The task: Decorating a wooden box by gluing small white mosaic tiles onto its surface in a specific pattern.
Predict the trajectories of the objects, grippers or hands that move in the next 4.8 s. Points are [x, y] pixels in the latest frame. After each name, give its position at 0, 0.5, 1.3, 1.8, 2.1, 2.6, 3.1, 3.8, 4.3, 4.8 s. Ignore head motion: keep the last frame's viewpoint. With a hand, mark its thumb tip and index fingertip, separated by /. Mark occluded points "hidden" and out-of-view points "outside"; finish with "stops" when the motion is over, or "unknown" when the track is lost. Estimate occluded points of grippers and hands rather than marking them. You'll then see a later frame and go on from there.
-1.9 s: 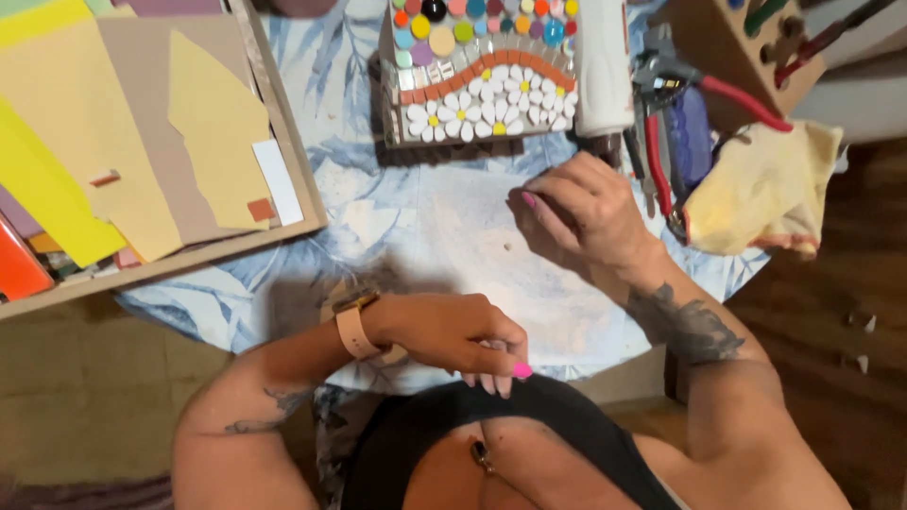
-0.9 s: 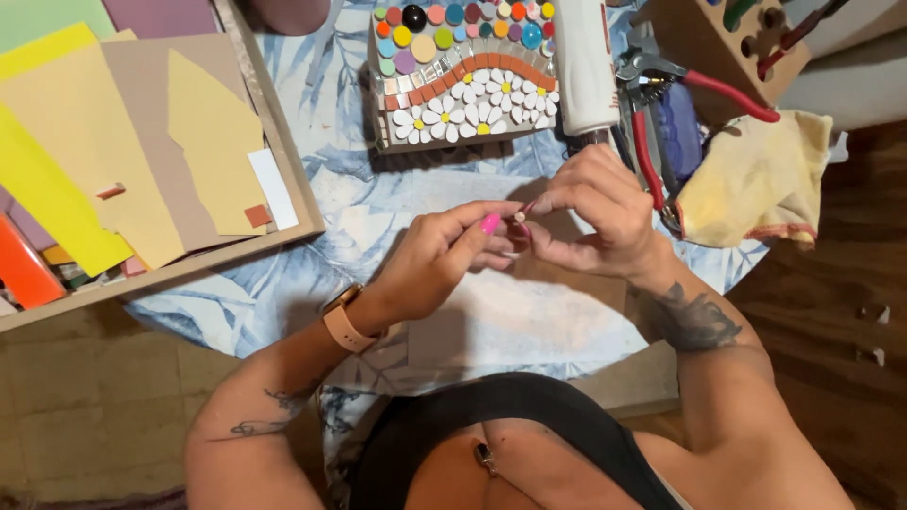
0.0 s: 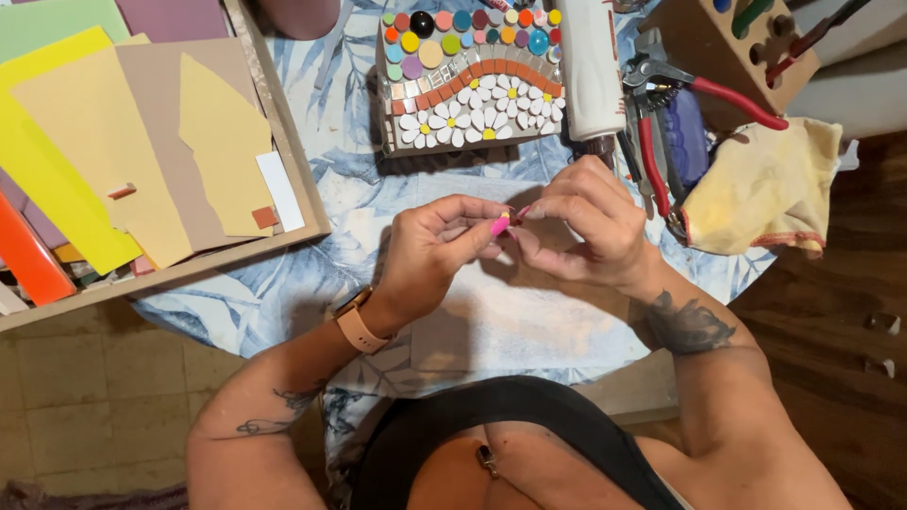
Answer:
small round yellow tile: [506, 217] [506, 212] [508, 219] [513, 213] [540, 138] [532, 132] stops
left hand: [501, 224]/[507, 210] [496, 217]/[507, 208] [496, 223]/[506, 219] [498, 219]/[515, 213] [502, 238]/[514, 187] [506, 234]/[517, 207] [507, 237]/[516, 214] [523, 339]/[528, 324] [521, 337]/[519, 326] [492, 223]/[508, 187]
right hand: [513, 227]/[524, 215] [511, 214]/[520, 213] [511, 220]/[523, 213] [511, 217]/[524, 206] [541, 144]/[553, 128] [539, 132]/[540, 123] [539, 131]/[541, 123] [552, 184]/[553, 181] [482, 176]/[485, 171] [525, 221]/[522, 209]

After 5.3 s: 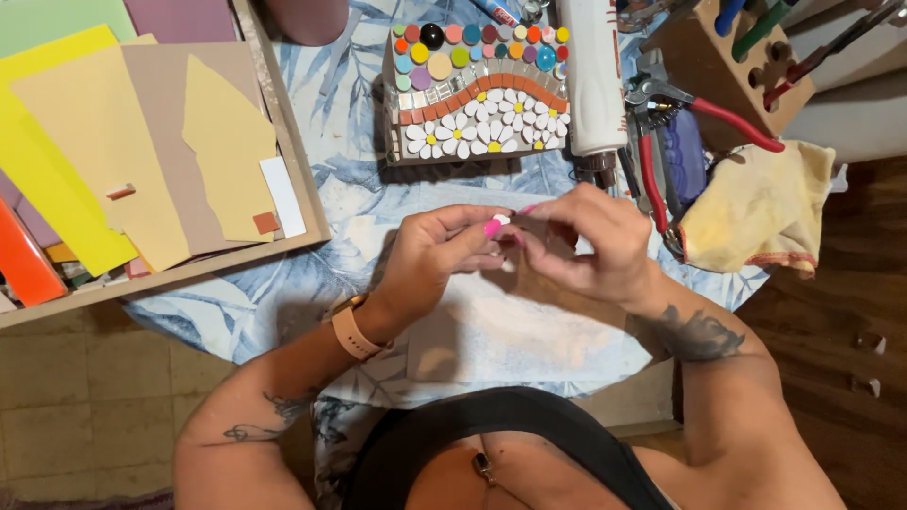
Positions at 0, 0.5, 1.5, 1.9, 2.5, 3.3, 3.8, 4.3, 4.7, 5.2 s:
white petal-shaped tile: [502, 221] [504, 218] [527, 146] stops
left hand: [496, 226]/[509, 213] [496, 225]/[510, 209] [491, 229]/[520, 224] [491, 231]/[520, 227] [491, 235]/[521, 232] [497, 226]/[487, 259] [505, 244]/[471, 251] [495, 236]/[481, 224] [492, 235]/[483, 229] [513, 246]/[497, 243]
right hand: [519, 229]/[526, 210] [515, 220]/[515, 218] [532, 149]/[533, 144] [532, 150]/[536, 142] [528, 148]/[540, 138] [572, 148]/[591, 131] [530, 160]/[544, 139] [552, 113]/[554, 103] [507, 139]/[505, 112] [623, 30]/outside

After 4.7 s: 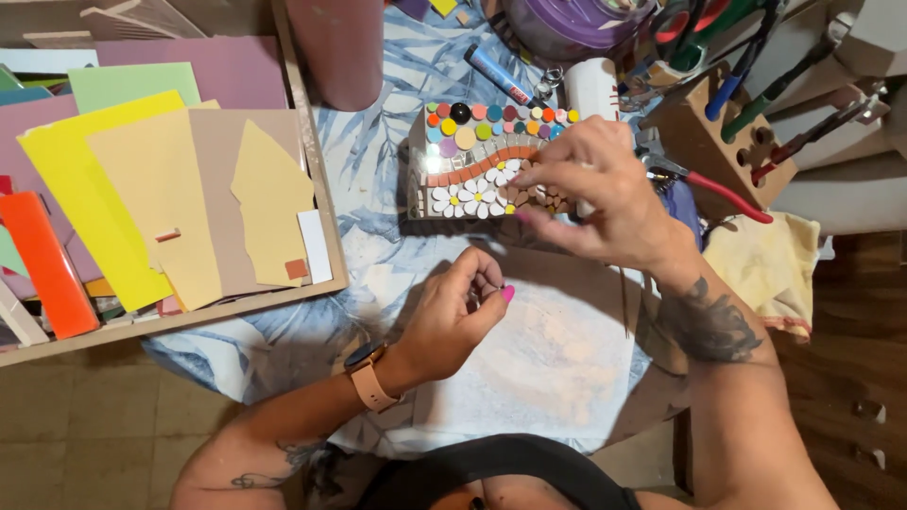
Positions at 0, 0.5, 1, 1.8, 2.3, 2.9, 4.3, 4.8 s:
left hand: [506, 293]/[498, 286] [527, 305]/[512, 301] [518, 287]/[507, 277] [500, 273]/[496, 259] [500, 278]/[496, 262] [502, 278]/[497, 264] [501, 282]/[500, 268] [501, 280]/[495, 272]
right hand: [524, 208]/[523, 185] [628, 124]/[649, 86] [527, 221]/[545, 193] [532, 210]/[555, 191] [531, 206]/[573, 182] [530, 206]/[570, 184] [518, 217]/[564, 185] [503, 209]/[550, 191]

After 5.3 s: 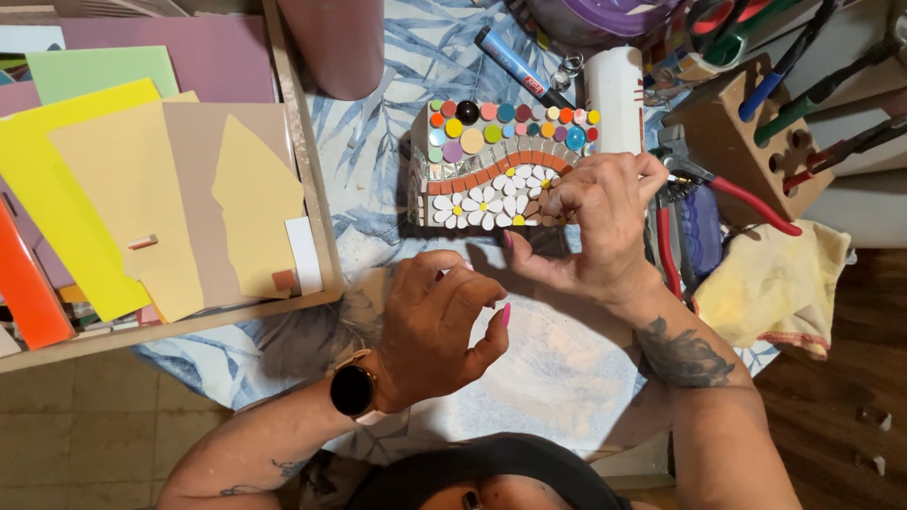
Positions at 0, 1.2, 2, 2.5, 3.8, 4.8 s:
left hand: [497, 308]/[492, 296] [492, 286]/[522, 258] [499, 294]/[507, 260] [498, 295]/[503, 261] stops
right hand: [508, 230]/[558, 207] [593, 173]/[583, 155] [520, 232]/[508, 210] [517, 230]/[502, 211] [510, 227]/[504, 211] [512, 223]/[504, 206]

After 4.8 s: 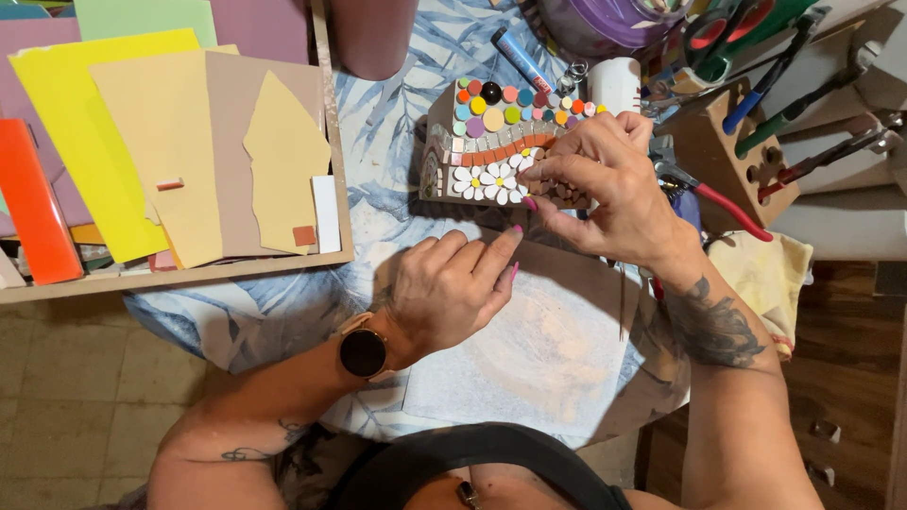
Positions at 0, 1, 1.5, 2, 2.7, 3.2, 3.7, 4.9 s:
left hand: [514, 266]/[515, 230] [513, 267]/[514, 230] [506, 265]/[525, 232] [509, 263]/[524, 229] [506, 261]/[525, 222] [526, 296]/[506, 291] [535, 360]/[527, 337] [566, 373]/[580, 353]
right hand: [531, 194]/[526, 176] [533, 189]/[531, 178] [532, 194]/[524, 178] [534, 190]/[530, 182] [548, 200]/[551, 194] [564, 209]/[567, 201] [639, 251]/[646, 235] [564, 340]/[558, 337]

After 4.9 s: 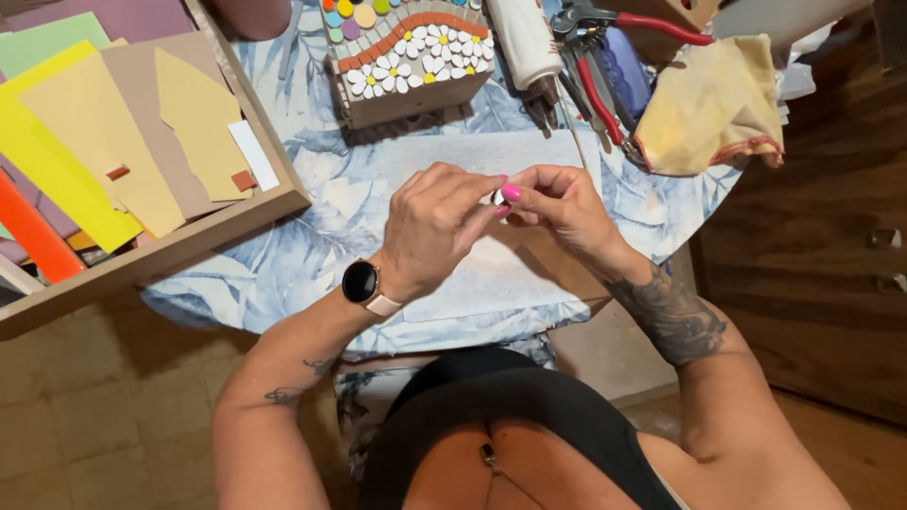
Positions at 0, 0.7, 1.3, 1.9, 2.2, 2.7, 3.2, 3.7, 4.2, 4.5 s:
white petal-shaped tile: [497, 197] hidden hidden [492, 246] [491, 253] [492, 244] [493, 236] [494, 228] [472, 242] [489, 242]
left hand: [499, 207]/[503, 183] [474, 318]/[470, 268] [476, 338]/[466, 273] [484, 263]/[486, 226] [487, 268]/[488, 242] [464, 292]/[450, 256] [454, 305]/[446, 262] [468, 270]/[456, 230] [474, 255]/[470, 233] [465, 272]/[456, 245]
right hand: [505, 191]/[504, 194] [525, 255]/[536, 255] [486, 240]/[493, 240] [496, 242]/[507, 263] [494, 246]/[506, 267] [520, 256]/[528, 253] [401, 194]/[415, 195] [519, 234]/[520, 230] [479, 241]/[486, 255] [498, 247]/[508, 249]

